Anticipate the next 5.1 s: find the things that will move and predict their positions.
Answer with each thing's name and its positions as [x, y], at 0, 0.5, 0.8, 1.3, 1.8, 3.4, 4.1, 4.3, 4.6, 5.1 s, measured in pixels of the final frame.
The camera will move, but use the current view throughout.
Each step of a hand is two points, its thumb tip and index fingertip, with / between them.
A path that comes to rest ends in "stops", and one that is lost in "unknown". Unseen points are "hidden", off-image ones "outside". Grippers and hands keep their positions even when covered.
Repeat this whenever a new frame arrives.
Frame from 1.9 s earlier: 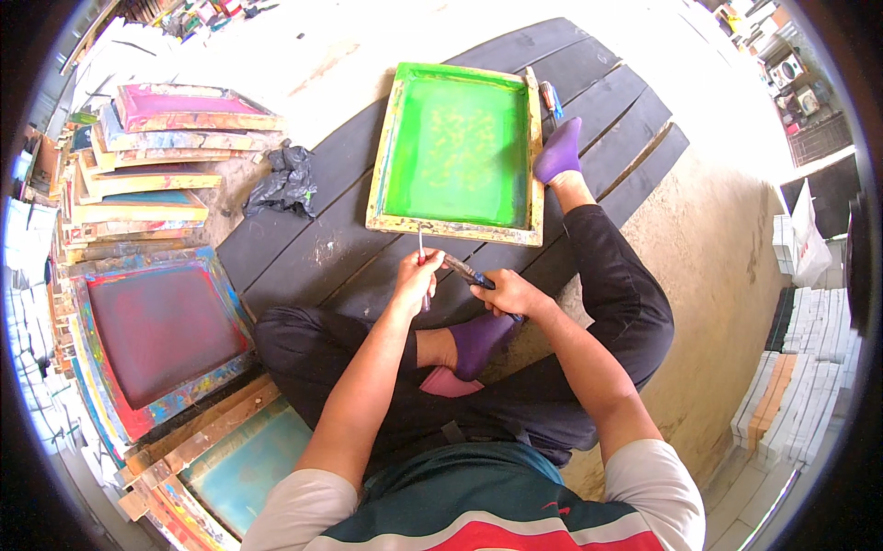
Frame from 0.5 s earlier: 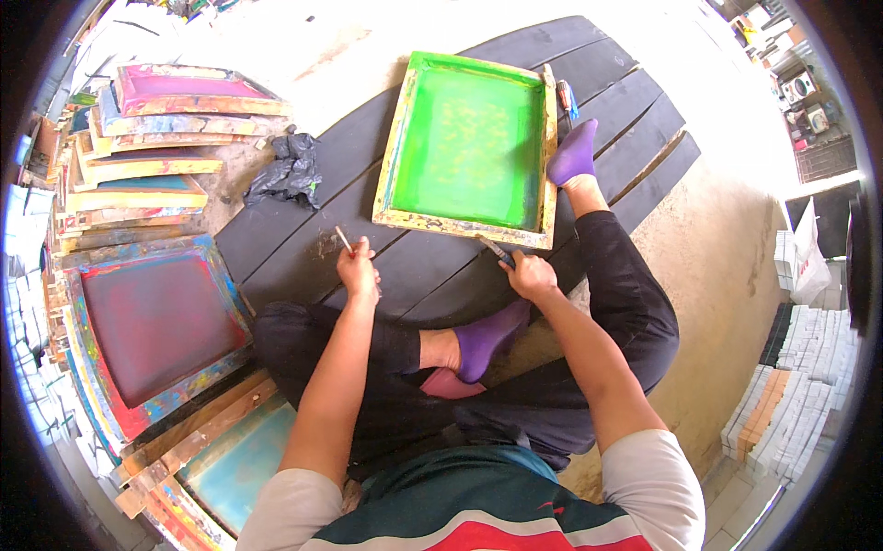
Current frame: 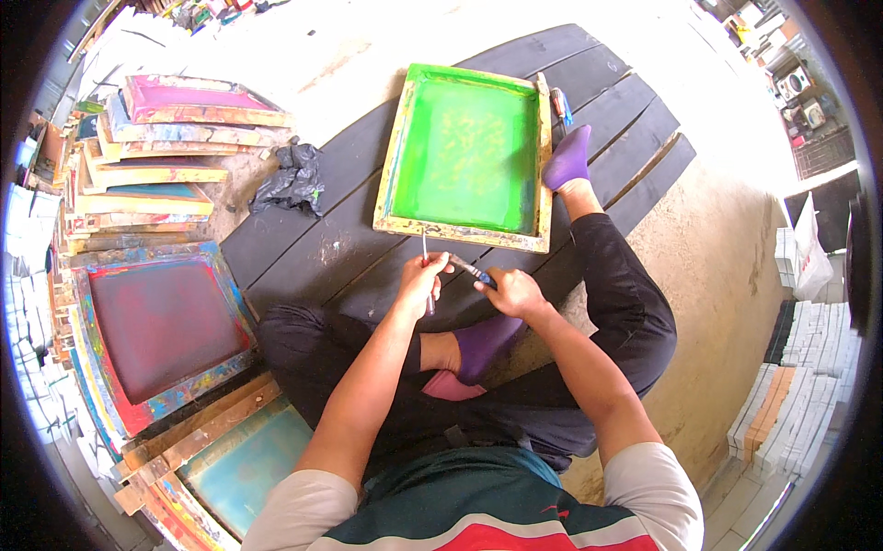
black-handled pliers: [481, 277] [480, 283] [507, 274] [510, 264] [507, 260] [501, 274] [497, 260] stops
thin screwdriver: [428, 273] [423, 265] [374, 263] [326, 262] [358, 265] [368, 276] [397, 278] [421, 280] [431, 280] [431, 283]
left hand: [446, 254]/[447, 259] [438, 253]/[437, 256] [386, 247]/[385, 252] [334, 243]/[334, 249] [369, 249]/[368, 256] [375, 249]/[378, 261] [410, 258]/[409, 268] [436, 261]/[436, 269] [446, 261]/[448, 270] [446, 263]/[448, 272]
right hand: [479, 285]/[491, 279] [478, 293]/[490, 287] [498, 277]/[503, 287] [500, 263]/[504, 276] [503, 266]/[517, 268] [492, 271]/[495, 281] [493, 266]/[508, 265] [493, 267]/[508, 264] [487, 267]/[503, 267] [495, 267]/[510, 264]

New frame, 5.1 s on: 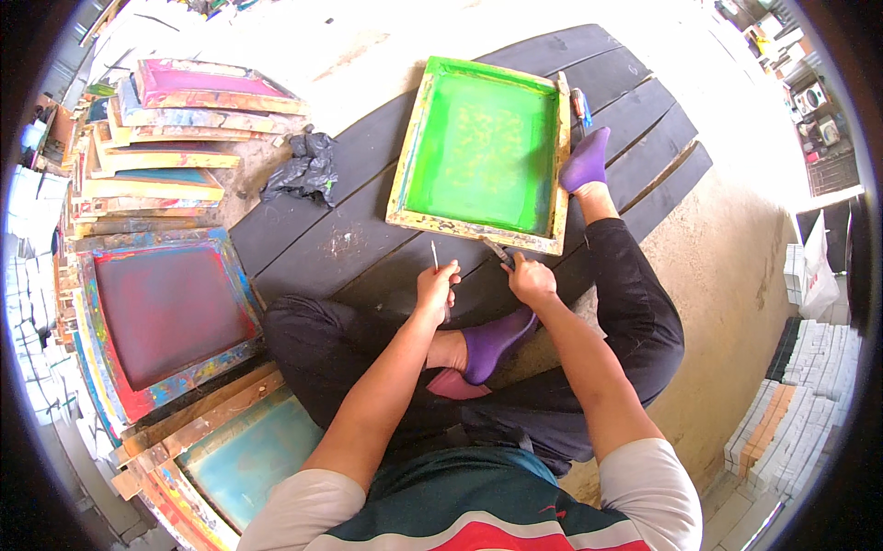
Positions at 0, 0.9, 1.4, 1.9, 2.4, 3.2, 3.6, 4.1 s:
black-handled pliers: [506, 258] [481, 276] [516, 263] [517, 260] [508, 258] [483, 275] [507, 262] [507, 261]
thin screwdriver: [440, 280] [419, 266] [335, 248] [329, 251] [376, 260] [427, 268] [356, 256] [339, 252]
left hand: [456, 259]/[458, 269] [435, 245]/[435, 254] [349, 226]/[345, 240] [339, 230]/[339, 240] [388, 242]/[387, 250] [442, 250]/[442, 254] [369, 235]/[368, 243] [346, 226]/[349, 240]
right hand: [505, 266]/[520, 264] [479, 286]/[485, 275] [508, 262]/[512, 270] [506, 258]/[512, 270] [504, 266]/[520, 265] [482, 283]/[497, 282] [499, 258]/[501, 270] [496, 259]/[504, 273]

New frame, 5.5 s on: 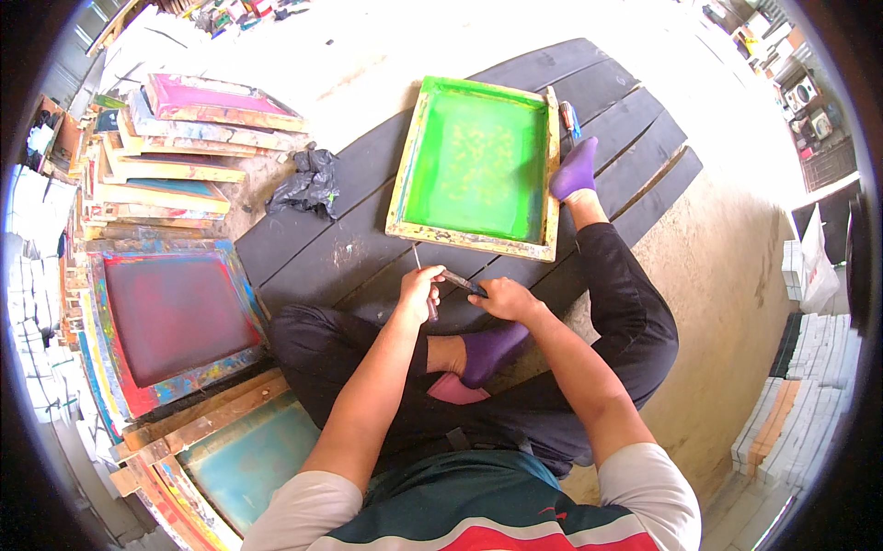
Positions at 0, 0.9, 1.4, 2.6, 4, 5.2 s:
black-handled pliers: [473, 288] [507, 271] [493, 267] [497, 261] [490, 273] [479, 284]
thin screwdriver: [424, 281] [344, 265] [403, 276] [440, 276] [340, 266] [434, 280]
left hand: [441, 266]/[439, 270] [350, 242]/[355, 252] [417, 258]/[417, 267] [454, 257]/[456, 264] [340, 239]/[346, 252] [451, 262]/[452, 270]
right hand: [470, 298]/[485, 293] [490, 266]/[505, 283] [492, 273]/[509, 273] [508, 269]/[513, 266] [484, 272]/[489, 284] [477, 293]/[492, 289]

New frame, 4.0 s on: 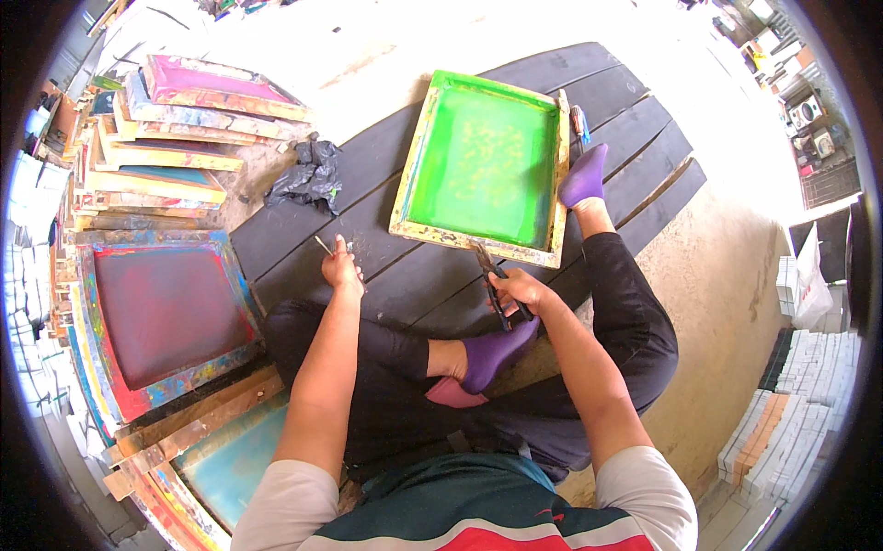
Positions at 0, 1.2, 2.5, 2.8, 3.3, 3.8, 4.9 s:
thin screwdriver: [339, 262] [437, 281] [350, 265] [376, 270] [431, 276] [434, 278] [337, 263]
left hand: [341, 235]/[346, 248] [455, 264]/[455, 271] [360, 242]/[360, 253] [387, 248]/[386, 258] [449, 256]/[450, 264] [452, 259]/[453, 267] [347, 241]/[348, 253]
right hand: [488, 275]/[492, 287] [480, 297]/[494, 293] [488, 275]/[502, 288] [488, 275]/[504, 276] [503, 277]/[508, 271] [482, 290]/[496, 284] [484, 272]/[497, 282]

